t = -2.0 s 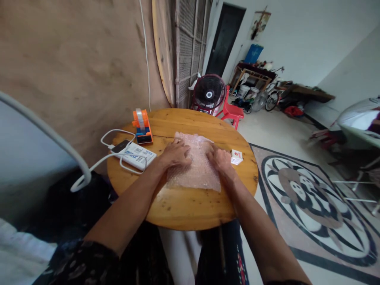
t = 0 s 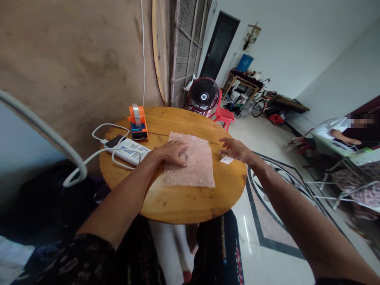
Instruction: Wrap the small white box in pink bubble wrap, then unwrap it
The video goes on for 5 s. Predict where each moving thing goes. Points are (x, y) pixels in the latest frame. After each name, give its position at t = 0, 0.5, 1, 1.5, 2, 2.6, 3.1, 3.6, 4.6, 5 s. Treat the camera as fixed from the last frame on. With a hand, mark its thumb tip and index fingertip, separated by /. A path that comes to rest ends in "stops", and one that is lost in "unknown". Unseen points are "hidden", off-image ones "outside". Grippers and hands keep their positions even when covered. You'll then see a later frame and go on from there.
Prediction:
small white box: (226, 159) (228, 154) (194, 149) (191, 153) stops
right hand: (219, 152)/(219, 141) (228, 158)/(229, 154) (196, 156)/(194, 148) (193, 161)/(191, 147) (192, 160)/(191, 147) (193, 161)/(191, 149) (194, 160)/(192, 146) (194, 159)/(195, 141) (196, 160)/(192, 147) (199, 152)/(196, 140)

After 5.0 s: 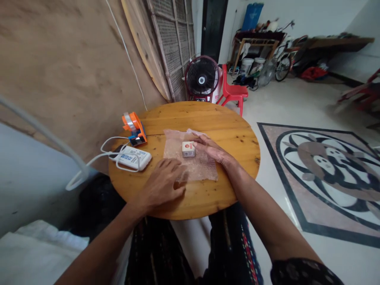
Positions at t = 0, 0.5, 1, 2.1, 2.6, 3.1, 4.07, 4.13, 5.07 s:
pink bubble wrap sheet: (189, 159) (190, 150) (192, 148) (191, 145) (191, 148) (190, 154) (190, 149) stops
left hand: (182, 184)/(187, 171) (182, 155)/(183, 156) (186, 144)/(182, 148) (184, 145)/(182, 148) (184, 149)/(183, 151) (180, 162)/(182, 164) (181, 153)/(180, 156) (181, 153)/(180, 156) (181, 149)/(178, 152)
right hand: (193, 145)/(191, 132) (198, 136)/(191, 130) (197, 142)/(192, 134) (190, 141)/(190, 140) (199, 129)/(197, 139) (192, 157)/(185, 144) (195, 149)/(188, 140) (196, 153)/(188, 141) (193, 147)/(196, 148)

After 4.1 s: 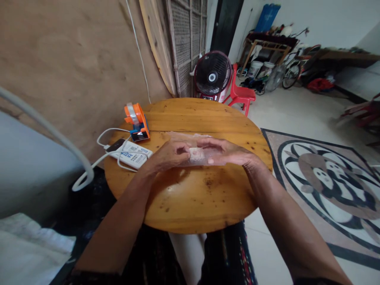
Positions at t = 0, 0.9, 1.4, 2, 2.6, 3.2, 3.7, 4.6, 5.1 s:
left hand: (190, 156)/(188, 159) (190, 151)/(186, 154) (189, 152)/(185, 155) (189, 152)/(184, 155) (192, 152)/(183, 154) (182, 156)/(173, 162) (184, 157)/(173, 159) (198, 154)/(192, 140) (194, 158)/(196, 150)
right hand: (208, 159)/(199, 143) (203, 150)/(205, 151) (203, 154)/(205, 149) (197, 156)/(199, 150) (199, 157)/(196, 154) stops

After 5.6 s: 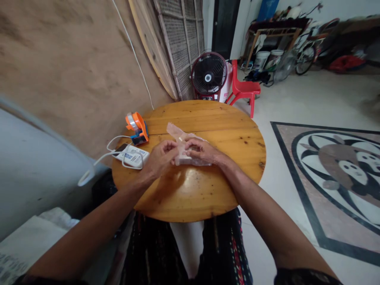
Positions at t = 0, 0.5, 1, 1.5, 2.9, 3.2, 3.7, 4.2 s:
pink bubble wrap sheet: (184, 149) (182, 151) (183, 150) (185, 149) (190, 145) (189, 147) (192, 147) (192, 147)
left hand: (179, 151)/(179, 148) (173, 155)/(170, 157) (176, 155)/(172, 156) (178, 150)/(175, 151) (183, 157)/(188, 158) (181, 157)/(184, 158) stops
right hand: (186, 153)/(186, 150) (185, 153)/(186, 151) (186, 154)/(181, 141) (186, 154)/(180, 142) (187, 153)/(185, 141) (189, 144)/(187, 136) (190, 139)/(187, 130) (190, 126)/(189, 126)

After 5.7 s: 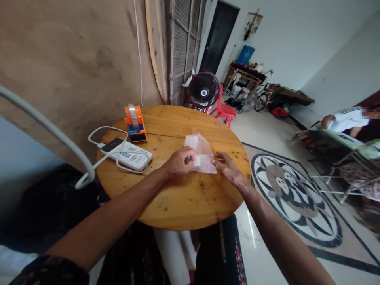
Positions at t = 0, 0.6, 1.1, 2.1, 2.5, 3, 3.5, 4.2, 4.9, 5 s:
pink bubble wrap sheet: (201, 155) (199, 155) (193, 152) (192, 152) (192, 149) (192, 150) (192, 149) (194, 151) stops
right hand: (212, 160)/(214, 155) (205, 162)/(207, 161) (195, 155)/(198, 153) (196, 164)/(193, 149) (194, 164)/(195, 145) (198, 152)/(196, 150) (195, 152)/(190, 155) (191, 142)/(196, 144) (194, 143)/(197, 144) (195, 145)/(199, 147)

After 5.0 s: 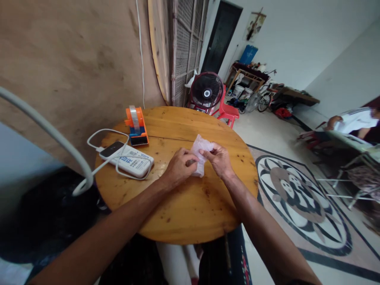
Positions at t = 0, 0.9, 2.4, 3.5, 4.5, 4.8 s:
pink bubble wrap sheet: (200, 154) (195, 170) stops
left hand: (194, 164)/(200, 162) (196, 166)/(196, 163) (198, 176)/(206, 166) (198, 176)/(205, 166) (196, 175)/(205, 167) (197, 175)/(204, 171)
right hand: (200, 150)/(204, 152) (197, 178)/(196, 169) (201, 181)/(200, 179) (203, 175)/(200, 176) (206, 166)/(193, 164) (200, 183)/(189, 169)

